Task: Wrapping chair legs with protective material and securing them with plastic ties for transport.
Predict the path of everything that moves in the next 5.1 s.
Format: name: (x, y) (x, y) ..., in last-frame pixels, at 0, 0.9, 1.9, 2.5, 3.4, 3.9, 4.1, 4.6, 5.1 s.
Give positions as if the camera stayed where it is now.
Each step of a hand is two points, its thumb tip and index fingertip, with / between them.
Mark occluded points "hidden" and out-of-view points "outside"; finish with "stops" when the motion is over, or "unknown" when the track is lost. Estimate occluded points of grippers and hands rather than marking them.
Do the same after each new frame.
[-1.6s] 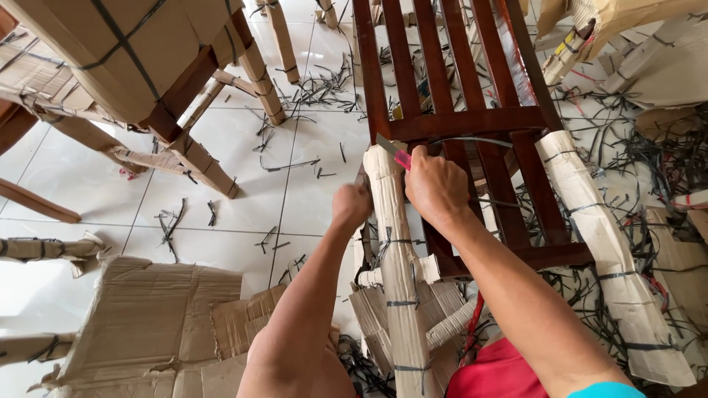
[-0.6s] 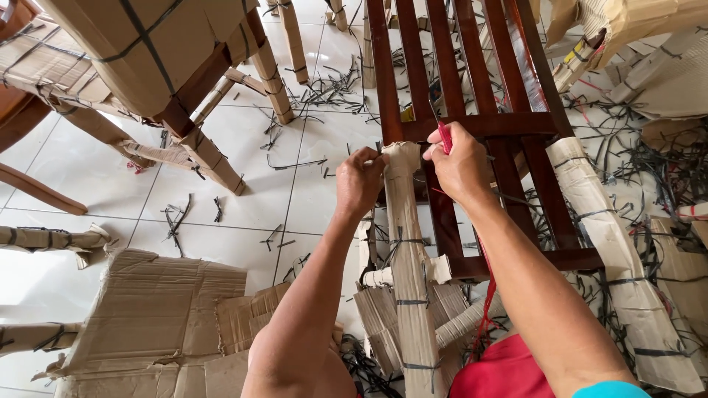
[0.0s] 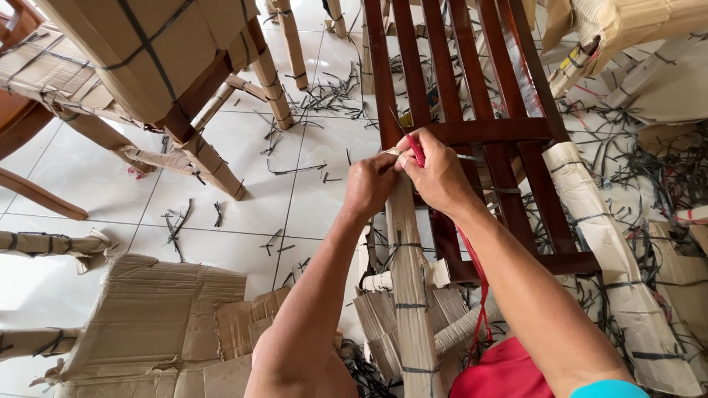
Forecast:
black plastic tie strip: (396, 158) (400, 156) (395, 166) (399, 160) (402, 163) (405, 167) (405, 167) (405, 166) (405, 175)
left hand: (398, 170)/(404, 167) (402, 164)/(403, 169) (380, 163)/(384, 174) (398, 154)/(401, 161) (399, 167)/(404, 153) (387, 156)/(399, 142) (388, 156)/(399, 144) (399, 161)/(406, 146) (393, 164)/(396, 163)
right hand: (403, 161)/(397, 150) (413, 166)/(417, 168) (425, 171)/(430, 159) (407, 146)/(403, 150) (412, 159)/(416, 167) (412, 160)/(409, 157) (411, 158)/(406, 153) (404, 158)/(404, 158) (419, 158)/(423, 161)

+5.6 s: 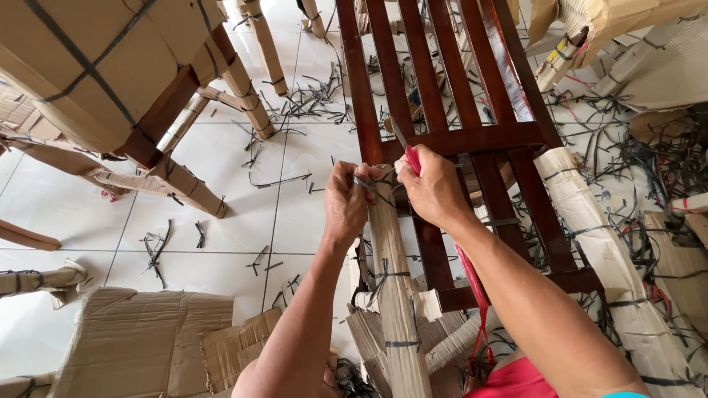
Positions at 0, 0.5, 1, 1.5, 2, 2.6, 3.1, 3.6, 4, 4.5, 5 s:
red-handled knife with red cord: (409, 155) (409, 154) (411, 158) (418, 154) (426, 153) (399, 164) (397, 165) (384, 175) (394, 171) (400, 167) (401, 163)
black plastic tie strip: (378, 186) (377, 184) (390, 177) (392, 173) (394, 167) (383, 169) (378, 172) (377, 181) (376, 179) (379, 179) (382, 179)
left hand: (363, 163)/(369, 176) (361, 162)/(365, 175) (383, 177)/(379, 177) (387, 183)/(388, 177) (382, 179)/(384, 182) (380, 170)/(383, 179) (375, 172)/(368, 162) (373, 187)/(361, 160) (373, 185)/(353, 165) (376, 188)/(382, 180) (383, 178)/(379, 184)
right hand: (402, 171)/(404, 174) (392, 165)/(391, 175) (400, 171)/(403, 179) (398, 157)/(403, 162) (419, 170)/(410, 166) (390, 179)/(385, 169) (388, 180)/(384, 172) (383, 182)/(387, 181) (384, 184)/(386, 186) (385, 176)/(384, 184) (382, 175)/(386, 181)

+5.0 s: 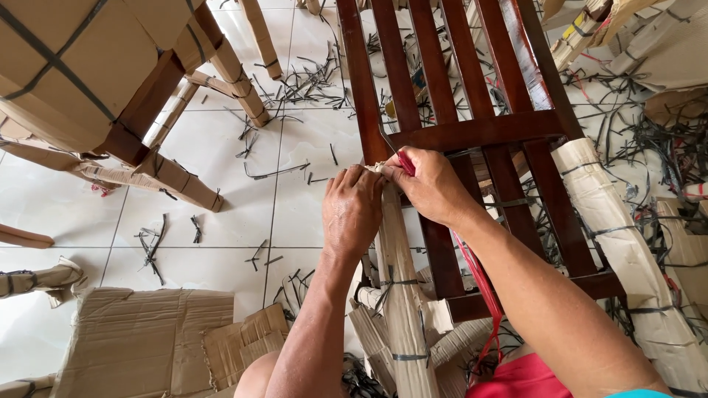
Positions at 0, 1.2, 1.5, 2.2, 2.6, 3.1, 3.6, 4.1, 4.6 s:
red-handled knife with red cord: (403, 159) (412, 145) (424, 155) (391, 182) (428, 151) (467, 242) (486, 226) (447, 231) (436, 234)
black plastic tie strip: (382, 177) (385, 175) (396, 182) (377, 191) (382, 184) (427, 243) (444, 239) (422, 242) (419, 253)
left hand: (383, 176)/(378, 183) (378, 177)/(382, 174) (367, 174)/(373, 169) (370, 175)/(374, 176) (371, 181)/(370, 187) (405, 236)/(405, 240) (397, 227)/(378, 212) (382, 240)/(394, 246) (395, 240)/(411, 249)
right hand: (382, 172)/(386, 178) (399, 150)/(399, 175) (419, 161)/(427, 175) (391, 196)/(401, 187) (414, 166)/(421, 165) (444, 270)/(441, 253) (476, 235)/(483, 258) (441, 245)/(455, 264) (429, 246)/(448, 264)

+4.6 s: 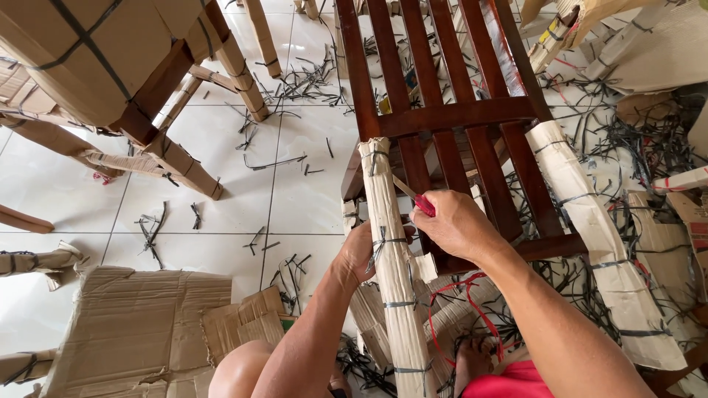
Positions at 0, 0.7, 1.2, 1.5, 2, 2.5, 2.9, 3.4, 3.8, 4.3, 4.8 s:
red-handled knife with red cord: (421, 203) (419, 206) (429, 195) (451, 185) (568, 142) (518, 150) (437, 199) (450, 186) (436, 191) (468, 165) (441, 186)
black plastic tie strip: (407, 224) (411, 231) (418, 225) (414, 212) (460, 180) (440, 205) (414, 199) (417, 200) (413, 201) (423, 197) (410, 200)
left hand: (387, 216)/(400, 225) (384, 217)/(387, 220) (367, 206)/(358, 203) (355, 193)/(341, 187) (404, 207)/(409, 210) (408, 210)/(405, 212) (404, 207)/(402, 210) (405, 208)/(401, 210) (404, 211)/(403, 210) (404, 211)/(403, 213) (398, 205)/(399, 206)
right hand: (415, 214)/(432, 229) (415, 217)/(430, 234) (423, 210)/(425, 214) (429, 195)/(423, 188) (528, 137)/(535, 127) (506, 151)/(499, 144) (426, 213)/(424, 213) (439, 192)/(427, 192) (428, 201)/(411, 193) (454, 171)/(450, 178) (423, 199)/(420, 187)

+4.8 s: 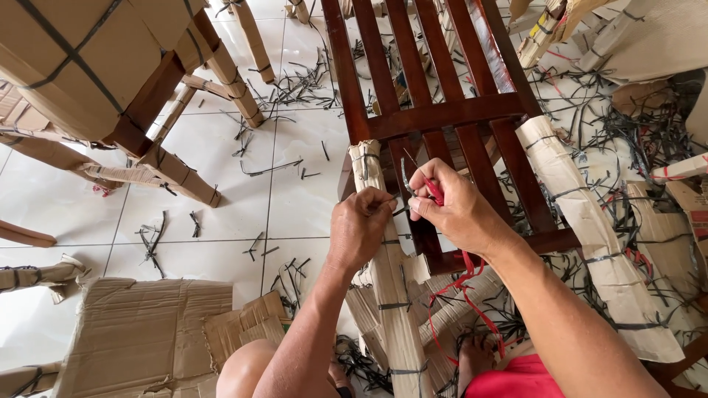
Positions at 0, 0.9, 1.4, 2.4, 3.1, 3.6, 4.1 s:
red-handled knife with red cord: (431, 189) (419, 175) (409, 206) (389, 228) (383, 210) (397, 196) (422, 182)
black plastic tie strip: (402, 203) (392, 188) (385, 203) (364, 196) (353, 189) (374, 191) (412, 177)
left hand: (391, 209)/(392, 210) (392, 205)/(402, 232) (378, 195)/(389, 222) (352, 191)/(368, 193) (337, 198)/(353, 192) (371, 184)/(380, 190) (367, 214)/(373, 210)
right hand: (414, 202)/(411, 190) (400, 182)/(399, 170) (393, 215)/(394, 209) (382, 234)/(382, 235) (378, 217)/(381, 218) (389, 207)/(393, 200) (407, 194)/(408, 203)

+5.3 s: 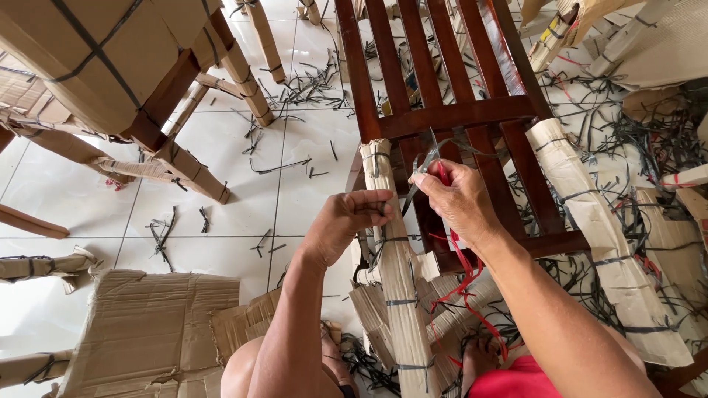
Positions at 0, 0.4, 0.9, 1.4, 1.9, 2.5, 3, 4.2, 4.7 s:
red-handled knife with red cord: (440, 169) (446, 168) (476, 154) (424, 186) (426, 179) (419, 184) (418, 186) (412, 185) (403, 185)
black plastic tie strip: (414, 188) (415, 189) (415, 173) (410, 178) (409, 177) (403, 178) (399, 190) (392, 191) (393, 196)
left hand: (384, 218)/(388, 197) (386, 204)/(390, 194) (399, 219)/(404, 213) (392, 219)/(401, 207) (398, 212)/(402, 204) (401, 219)/(405, 220) (397, 199)/(402, 213) (387, 194)/(388, 199) (382, 194)/(385, 199)
right hand: (418, 180)/(422, 187) (419, 176)/(420, 177) (451, 143)/(446, 137) (401, 194)/(405, 203) (403, 186)/(406, 198) (398, 196)/(403, 207) (409, 196)/(412, 205) (402, 196)/(393, 191) (388, 193)/(399, 200)

